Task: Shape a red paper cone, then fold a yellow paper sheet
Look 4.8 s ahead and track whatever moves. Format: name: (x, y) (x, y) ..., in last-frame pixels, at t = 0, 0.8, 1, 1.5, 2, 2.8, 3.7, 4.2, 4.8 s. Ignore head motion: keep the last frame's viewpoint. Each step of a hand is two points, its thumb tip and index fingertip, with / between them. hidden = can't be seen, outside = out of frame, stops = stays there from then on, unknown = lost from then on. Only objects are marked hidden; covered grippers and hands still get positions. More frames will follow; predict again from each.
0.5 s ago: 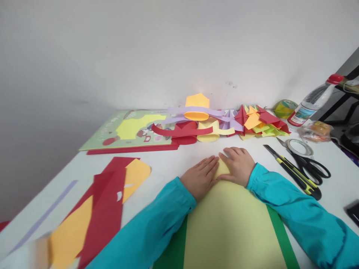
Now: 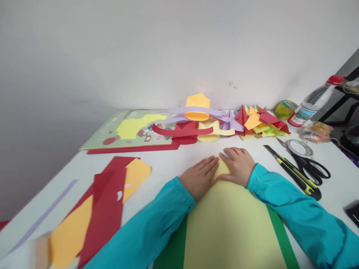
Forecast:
left hand: (216, 179)/(219, 164) (210, 186)/(215, 170) (208, 188)/(213, 173) (196, 191)/(200, 192) (192, 191)/(186, 203) (219, 161)/(222, 158) (217, 162)/(222, 158) (217, 162)/(224, 157) (215, 166)/(219, 162)
right hand: (216, 177)/(219, 154) (217, 177)/(220, 154) (217, 177)/(220, 154) (217, 178)/(219, 155) (217, 177)/(220, 154) (222, 168)/(221, 149) (220, 167)/(223, 150) stops

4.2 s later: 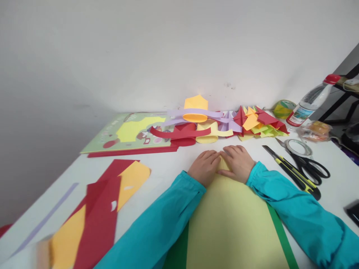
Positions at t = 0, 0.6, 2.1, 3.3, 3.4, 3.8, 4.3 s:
large pale yellow paper sheet: (231, 217) (231, 219) (232, 219) (232, 210) stops
left hand: (216, 164)/(222, 158) (213, 167)/(217, 163) (191, 187)/(187, 196) (225, 164)/(225, 151) stops
right hand: (217, 171)/(220, 153) (217, 170)/(220, 153) (220, 166)/(221, 152) (227, 156)/(224, 153) (227, 156)/(223, 153) (230, 157)/(229, 156) (231, 160)/(228, 154)

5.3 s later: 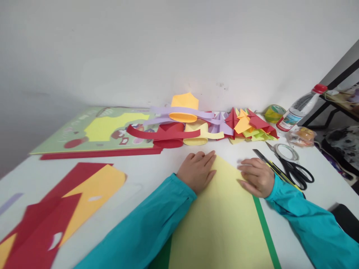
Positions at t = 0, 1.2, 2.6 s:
left hand: (214, 169)/(215, 156) (214, 171)/(223, 159) (214, 170)/(214, 153)
right hand: (240, 181)/(241, 179) (227, 177)/(226, 165) (225, 176)/(225, 166)

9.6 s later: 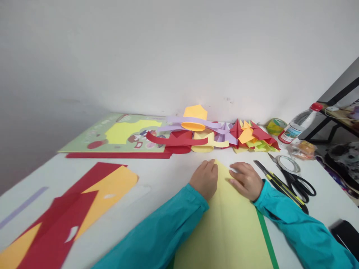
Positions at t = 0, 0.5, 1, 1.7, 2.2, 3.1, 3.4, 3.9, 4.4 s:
left hand: (212, 171)/(216, 170) (215, 172)/(219, 165) (215, 173)/(221, 164) (221, 176)/(221, 165) (220, 179)/(221, 165) (220, 179)/(220, 162) stops

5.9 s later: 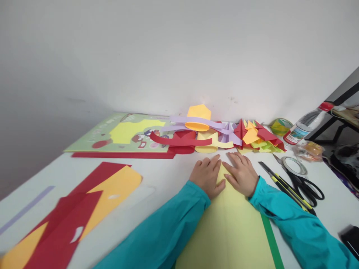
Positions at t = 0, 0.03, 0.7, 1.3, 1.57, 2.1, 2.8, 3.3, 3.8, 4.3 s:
left hand: (223, 180)/(221, 161) (223, 179)/(220, 161) (222, 179)/(218, 163) (222, 180)/(217, 166) (219, 184)/(214, 170) (209, 195)/(203, 183) (200, 200)/(195, 192) (224, 192)/(224, 178) (225, 194)/(224, 179) (217, 189)/(221, 182)

